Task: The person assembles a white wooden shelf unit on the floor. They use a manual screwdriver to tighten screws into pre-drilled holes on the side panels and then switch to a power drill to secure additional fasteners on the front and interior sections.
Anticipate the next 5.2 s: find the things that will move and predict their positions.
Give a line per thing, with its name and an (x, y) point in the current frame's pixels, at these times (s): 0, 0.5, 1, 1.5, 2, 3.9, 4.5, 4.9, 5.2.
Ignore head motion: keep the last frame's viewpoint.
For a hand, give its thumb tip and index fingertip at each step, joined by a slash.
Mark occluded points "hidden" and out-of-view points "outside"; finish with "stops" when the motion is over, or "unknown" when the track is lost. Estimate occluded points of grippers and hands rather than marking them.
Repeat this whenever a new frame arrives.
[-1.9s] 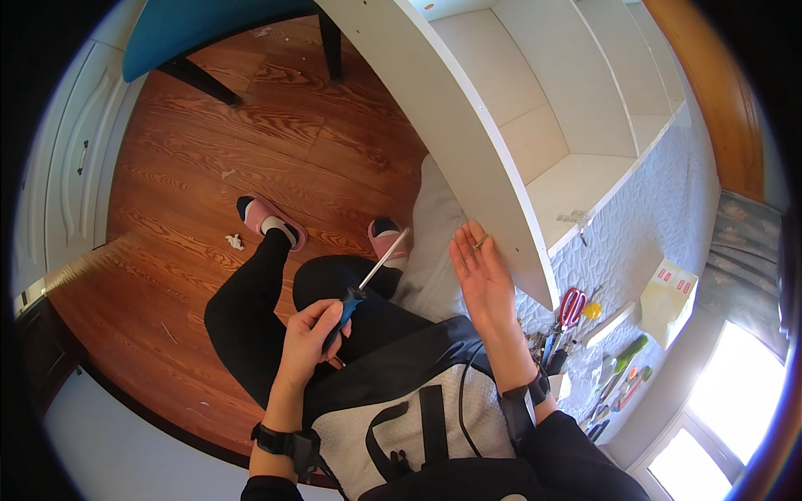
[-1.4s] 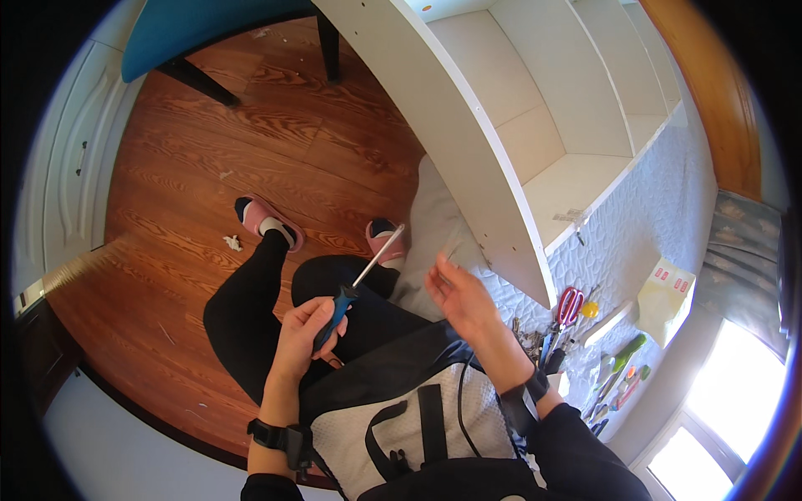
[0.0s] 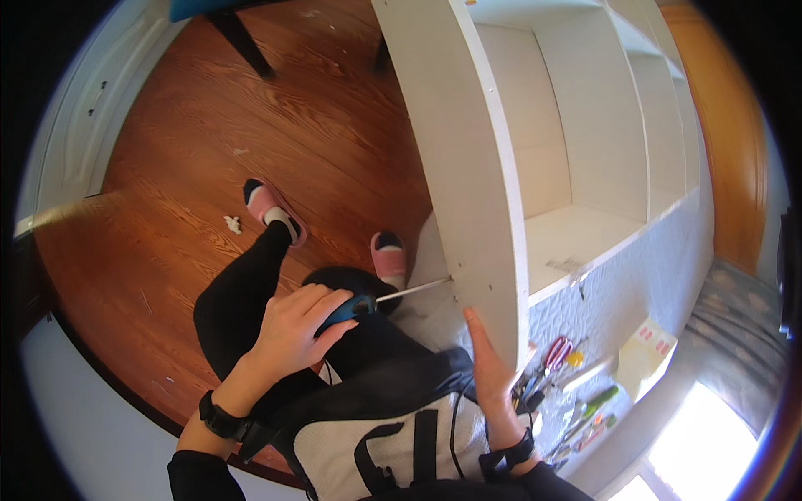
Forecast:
blue-handled screwdriver: (372, 302) (329, 287) (330, 276) (327, 259) (331, 261) (321, 262) (326, 267) (326, 261) (330, 267)
white wooden shelf unit: (558, 150) (530, 44) (479, 85) stops
small metal screw: (450, 278) (450, 278) (450, 278) (450, 278) (420, 242) (417, 239) (421, 239) (425, 238) (429, 237)
left hand: (351, 328)/(347, 298) (318, 314)/(307, 292) (320, 303)/(308, 279) (311, 283)/(309, 263) (321, 275)/(295, 264) (308, 272)/(298, 259) (314, 292)/(293, 265) (310, 274)/(299, 271) (313, 278)/(306, 291)
right hand: (473, 316)/(479, 320) (413, 272)/(425, 275) (410, 311)/(406, 293) (374, 249)/(357, 242) (376, 249)/(358, 247) (382, 245)/(362, 243) stops

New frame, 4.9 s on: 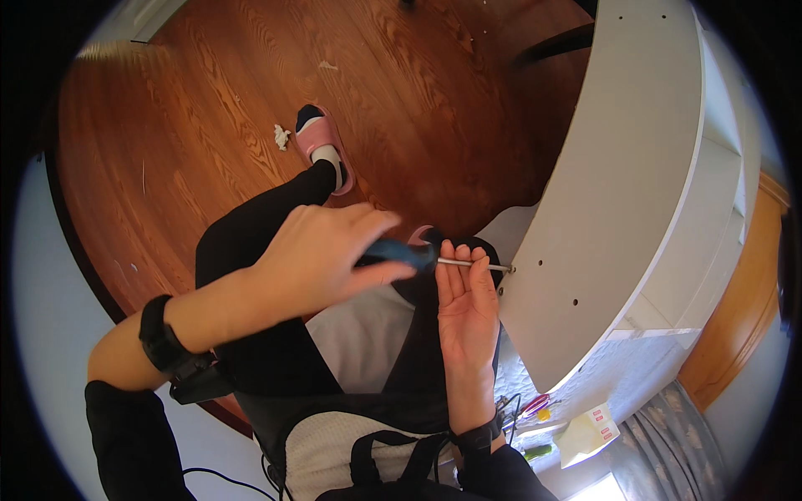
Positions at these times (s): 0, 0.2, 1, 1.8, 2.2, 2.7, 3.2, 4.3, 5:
blue-handled screwdriver: (432, 258) (429, 263) (430, 262) (425, 268) (428, 269) (426, 266) (427, 267) (425, 265) (423, 272)
left hand: (413, 266)/(387, 249) (409, 269)/(381, 272) (407, 267)/(390, 242) (395, 283)/(379, 270) (409, 288)/(387, 260) (396, 286)/(395, 247) (399, 281)/(382, 248) (401, 278)/(391, 259) (394, 262)/(382, 278)

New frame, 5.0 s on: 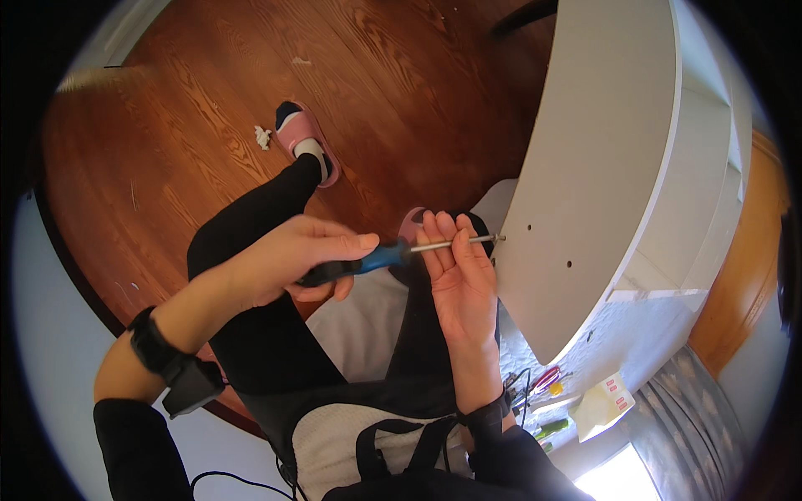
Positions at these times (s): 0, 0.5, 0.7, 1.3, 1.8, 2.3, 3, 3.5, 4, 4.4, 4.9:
blue-handled screwdriver: (406, 250) (403, 244) (405, 239) (404, 237) (404, 234) (402, 229) (399, 235) (402, 231) (398, 234) (397, 222) (344, 189)
left hand: (375, 242)/(366, 261) (365, 240)/(361, 238) (344, 263)/(340, 220) (331, 249)/(327, 223) (336, 239)/(330, 208) (334, 225)/(331, 201) (326, 235)/(328, 218) (330, 239)/(329, 204) (324, 204)/(323, 222) (325, 204)/(320, 194) (259, 144)/(270, 172)
right hand: (471, 233)/(454, 214) (467, 234)/(452, 211) (469, 234)/(454, 212) (479, 230)/(461, 211) (483, 227)/(465, 208) (484, 232)/(466, 199) (459, 232)/(441, 214) (465, 230)/(443, 211) (504, 238)/(484, 210) (499, 235)/(485, 224) (507, 229)/(496, 214)

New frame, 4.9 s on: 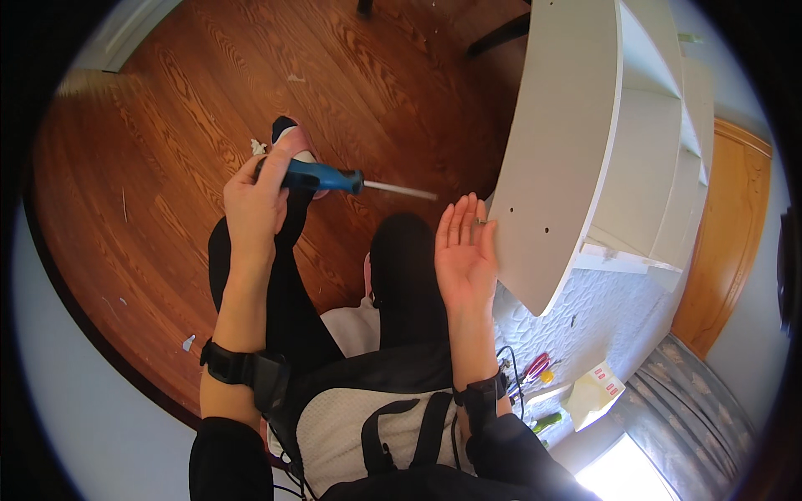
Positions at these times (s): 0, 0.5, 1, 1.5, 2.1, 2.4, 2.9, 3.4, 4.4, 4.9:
blue-handled screwdriver: (358, 183) (362, 166) (367, 165) (377, 167) (402, 208) (417, 216) (421, 219) (418, 217) (412, 218) (409, 224)
left hand: (287, 141)/(293, 167) (287, 138)/(298, 159) (301, 135)/(299, 164) (314, 132)/(315, 165) (345, 155)/(336, 182) (366, 166)/(352, 190) (370, 170)/(357, 195) (363, 170)/(350, 198) (357, 182)/(349, 200) (361, 212)/(351, 202)
right hand: (493, 218)/(481, 208) (485, 208)/(471, 209) (480, 217)/(472, 213) (484, 212)/(472, 208) (481, 315)/(475, 313) (490, 322)/(477, 313) (468, 232)/(447, 214) (466, 229)/(448, 215) (465, 232)/(446, 221) (465, 235)/(447, 223)

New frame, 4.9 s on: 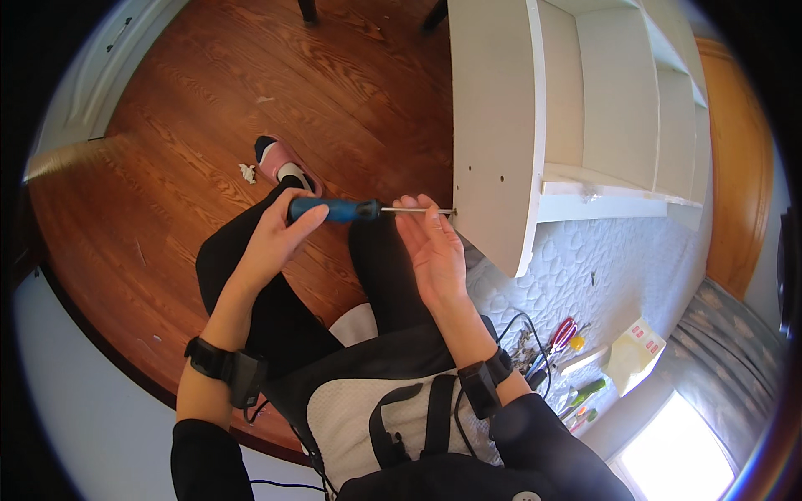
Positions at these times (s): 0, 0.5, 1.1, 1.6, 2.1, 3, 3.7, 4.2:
blue-handled screwdriver: (376, 209) (377, 223) (379, 222) (377, 228) stops
left hand: (323, 208)/(317, 201) (331, 239)/(330, 222) (339, 244)/(328, 216) (341, 240)/(332, 223) (341, 226)/(337, 230) (353, 225)/(348, 251) (355, 231)/(349, 248) (352, 216)/(346, 246)
right hand: (437, 208)/(420, 200) (438, 213)/(420, 209) (439, 212)/(422, 206) (427, 217)/(414, 209) (430, 214)/(412, 208) (431, 213)/(412, 206) (430, 213)/(412, 206) (418, 217)/(404, 208)

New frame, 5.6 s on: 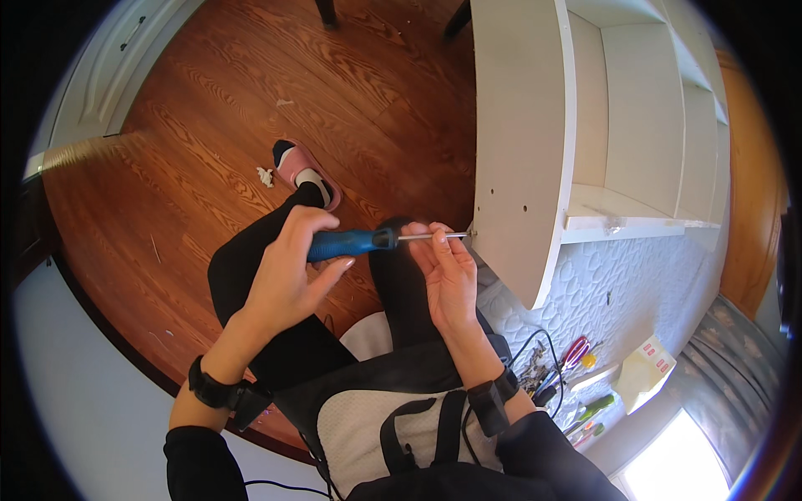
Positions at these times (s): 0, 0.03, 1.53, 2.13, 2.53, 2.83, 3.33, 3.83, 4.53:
left hand: (346, 245)/(337, 227) (345, 256)/(337, 231) (347, 248)/(352, 254) (354, 245)/(345, 262) (340, 231)/(340, 255) (343, 262)/(331, 234) (328, 255)/(322, 229) (342, 249)/(330, 240) (335, 236)/(326, 232)

